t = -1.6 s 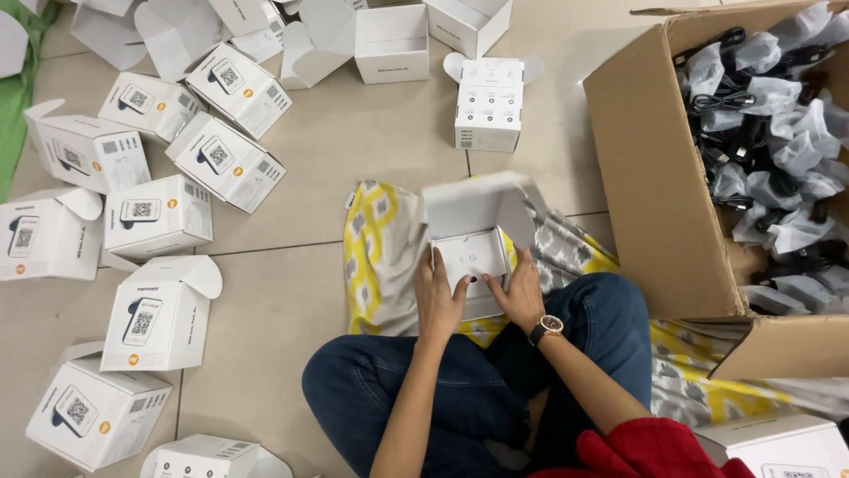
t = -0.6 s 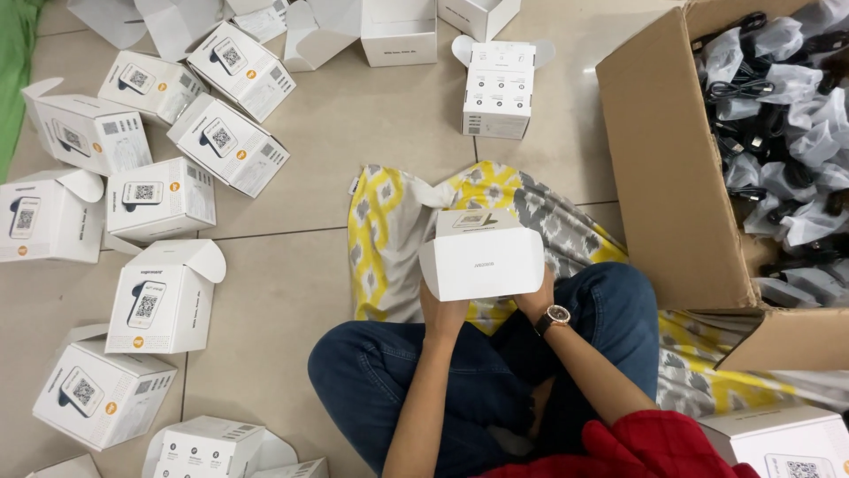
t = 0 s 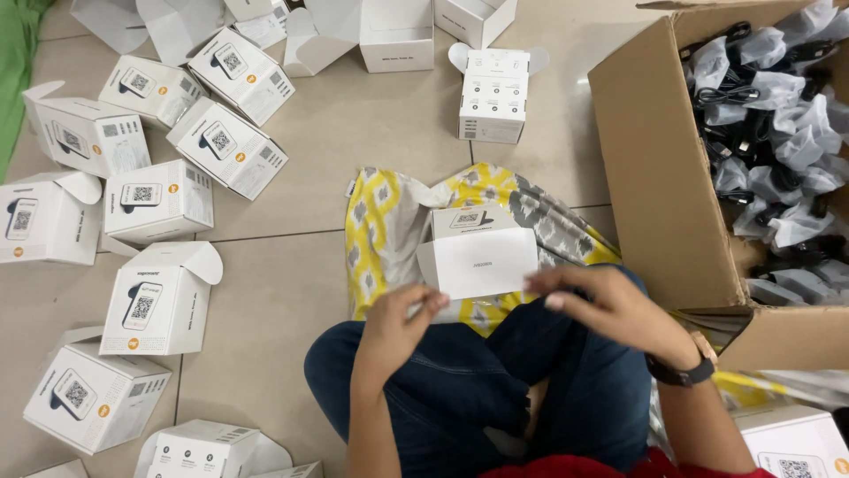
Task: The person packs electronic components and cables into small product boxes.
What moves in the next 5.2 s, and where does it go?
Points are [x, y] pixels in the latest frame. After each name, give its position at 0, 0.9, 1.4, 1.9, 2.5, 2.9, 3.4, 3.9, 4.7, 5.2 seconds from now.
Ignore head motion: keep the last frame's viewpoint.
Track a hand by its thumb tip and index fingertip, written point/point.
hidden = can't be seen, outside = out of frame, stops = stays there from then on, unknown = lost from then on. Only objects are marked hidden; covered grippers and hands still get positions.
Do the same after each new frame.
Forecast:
white product box with QR code picture: [478, 255] [478, 248] [478, 247] [476, 239] [480, 226] [481, 243] [482, 252] [491, 247] [736, 310] outside
left hand: [451, 305]/[444, 297] [482, 287]/[448, 264] [485, 292]/[456, 271] [480, 288]/[451, 248] [469, 271]/[451, 247] [451, 250]/[455, 274] [463, 266]/[459, 283] [472, 273]/[467, 284] [619, 351]/[598, 297] outside/[755, 422]
right hand: [547, 300]/[528, 278] [494, 258]/[514, 256] [500, 257]/[517, 256] [486, 282]/[511, 244] [497, 266]/[516, 257] [513, 251]/[517, 257] [516, 251]/[517, 261] [526, 253]/[519, 259] [730, 358]/[725, 316] outside

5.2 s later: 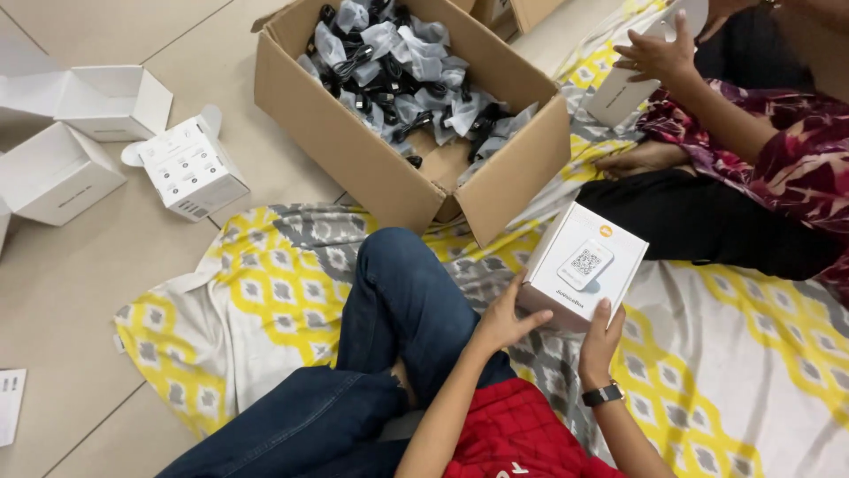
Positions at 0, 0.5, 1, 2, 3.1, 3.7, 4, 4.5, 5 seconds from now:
white product box with QR code picture: [584, 270] [560, 267] [469, 287] stops
white product box with QR code picture: outside outside outside outside [122, 344] [224, 352] [229, 361] [234, 351] [250, 336]
left hand: [553, 321]/[522, 270] [505, 298]/[496, 275] [255, 315]/[239, 303] outside [80, 383]/[47, 364] [169, 380]/[181, 364] [166, 382]/[178, 364] [146, 347]/[160, 337] [167, 348]/[182, 339]
right hand: [609, 304]/[608, 296] [506, 275]/[518, 253] [249, 341]/[233, 321] [262, 433]/[243, 366] [253, 376]/[251, 351] [226, 372]/[206, 349] [227, 394]/[212, 346] [251, 395]/[235, 351] [282, 382]/[273, 365]

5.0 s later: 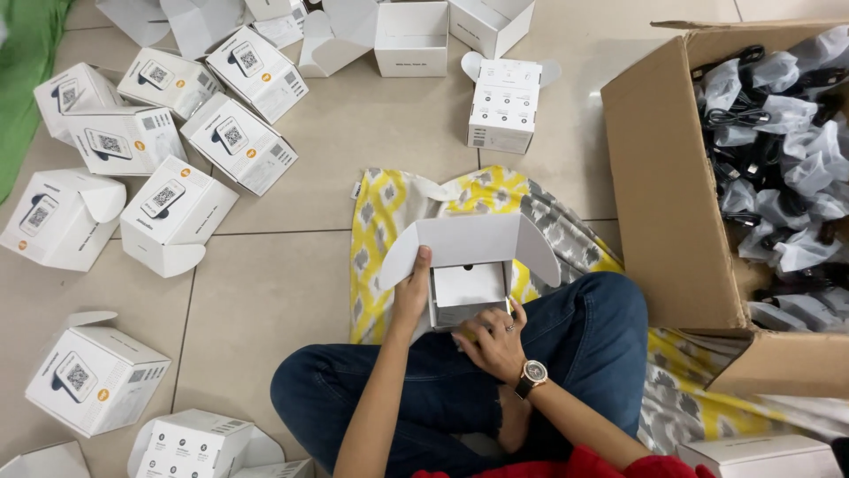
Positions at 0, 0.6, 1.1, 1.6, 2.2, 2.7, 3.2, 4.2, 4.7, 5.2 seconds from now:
left hand: [426, 247]/[427, 242] [423, 219]/[424, 215] [406, 176]/[374, 153] [480, 285]/[469, 252] [470, 297]/[464, 251] [468, 286]/[471, 269] [473, 302]/[472, 303] [483, 301]/[484, 282] [737, 268]/[739, 235] [736, 277]/[731, 255]
right hand: [458, 335]/[465, 318] [453, 324]/[468, 283] [461, 316]/[473, 295] [465, 312]/[475, 297] [469, 315]/[473, 310] [468, 318]/[474, 311] [473, 323]/[479, 312] [488, 319]/[484, 299] [749, 218]/[753, 207] [704, 237]/[717, 202]

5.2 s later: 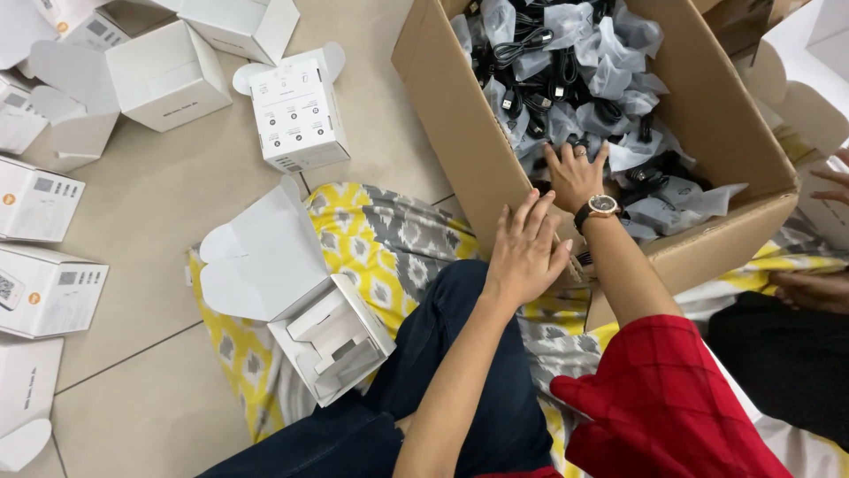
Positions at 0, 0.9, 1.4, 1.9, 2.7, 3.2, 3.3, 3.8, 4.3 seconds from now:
black charger and cable in a translucent bag: hidden [533, 143] [519, 138] [522, 133] [583, 145] [298, 376] [294, 374] [294, 360] [295, 371]
left hand: [567, 245]/[558, 222] [568, 242]/[558, 216] [568, 243]/[557, 218] [569, 242]/[560, 218] [487, 309]/[474, 275] [316, 399]/[281, 379] [311, 393]/[293, 381] [283, 385]/[269, 366] [317, 384]/[277, 363]
right hand: [551, 185]/[549, 146] [517, 149]/[519, 156] [501, 142]/[514, 137] [509, 134]/[516, 129] [588, 132]/[588, 132] [296, 363]/[296, 355] [282, 375]/[281, 361] [303, 381]/[318, 361] [291, 393]/[299, 367]

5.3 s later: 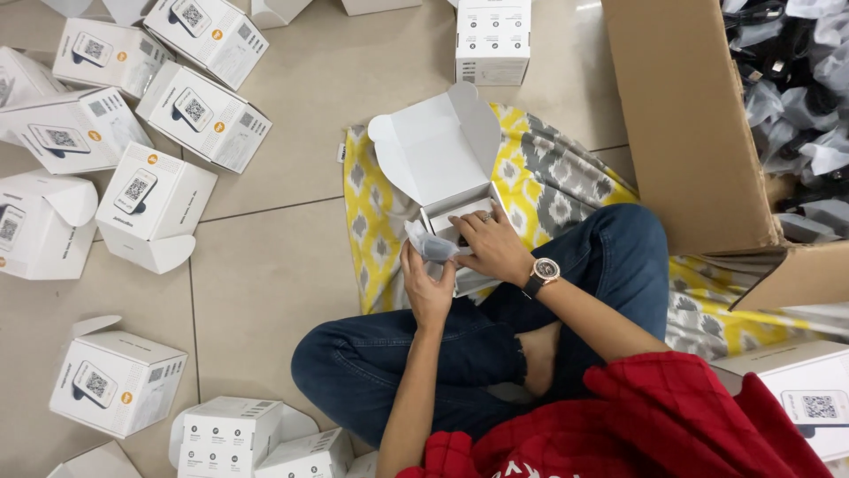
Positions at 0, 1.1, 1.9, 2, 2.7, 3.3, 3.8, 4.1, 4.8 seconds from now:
black charger and cable in a translucent bag: [435, 244] [469, 234] [473, 228] [472, 229] [469, 225] [466, 230] hidden hidden hidden
left hand: [450, 259]/[413, 235] [473, 250]/[461, 221] [473, 247]/[459, 216] [475, 249]/[461, 217] [464, 238]/[459, 212] [474, 267]/[464, 265] [456, 214]/[445, 219] [469, 239]/[459, 219] [460, 263]/[456, 205]
right hand: [455, 255]/[455, 218] [484, 247]/[487, 226] [486, 249]/[486, 210] [485, 249]/[485, 210] [487, 250]/[483, 213] [492, 243]/[483, 215] [485, 247]/[478, 221] stops

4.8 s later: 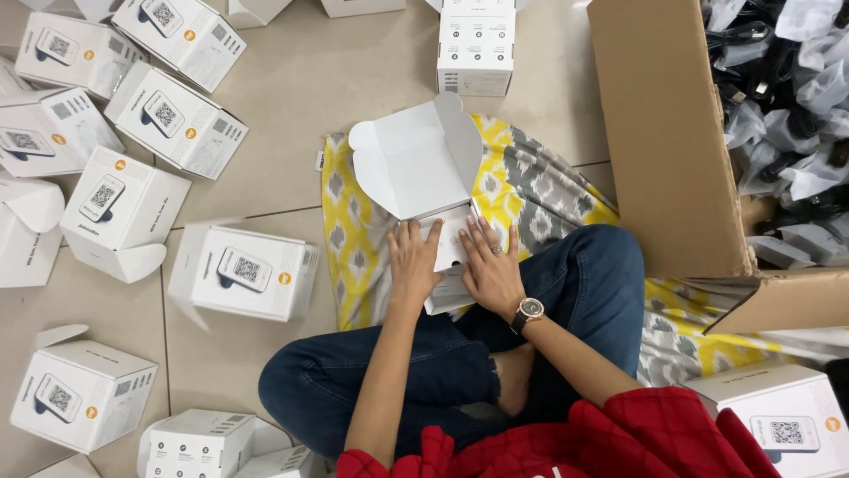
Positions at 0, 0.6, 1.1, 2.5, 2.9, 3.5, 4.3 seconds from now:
white product box with QR code picture: [444, 250] [437, 252] [440, 250] [463, 252] [461, 255] [452, 245] [452, 244]
left hand: [443, 276]/[440, 218] [426, 273]/[393, 239] [424, 268]/[397, 238] [449, 288]/[441, 283] [446, 288]/[440, 281] [440, 334]/[424, 299] [457, 275]/[417, 258]
right hand: [467, 267]/[463, 231] [461, 265]/[472, 224] [453, 271]/[466, 227] [502, 243]/[507, 228] [501, 264]/[499, 257] [527, 228]/[523, 211] [476, 250]/[493, 238]

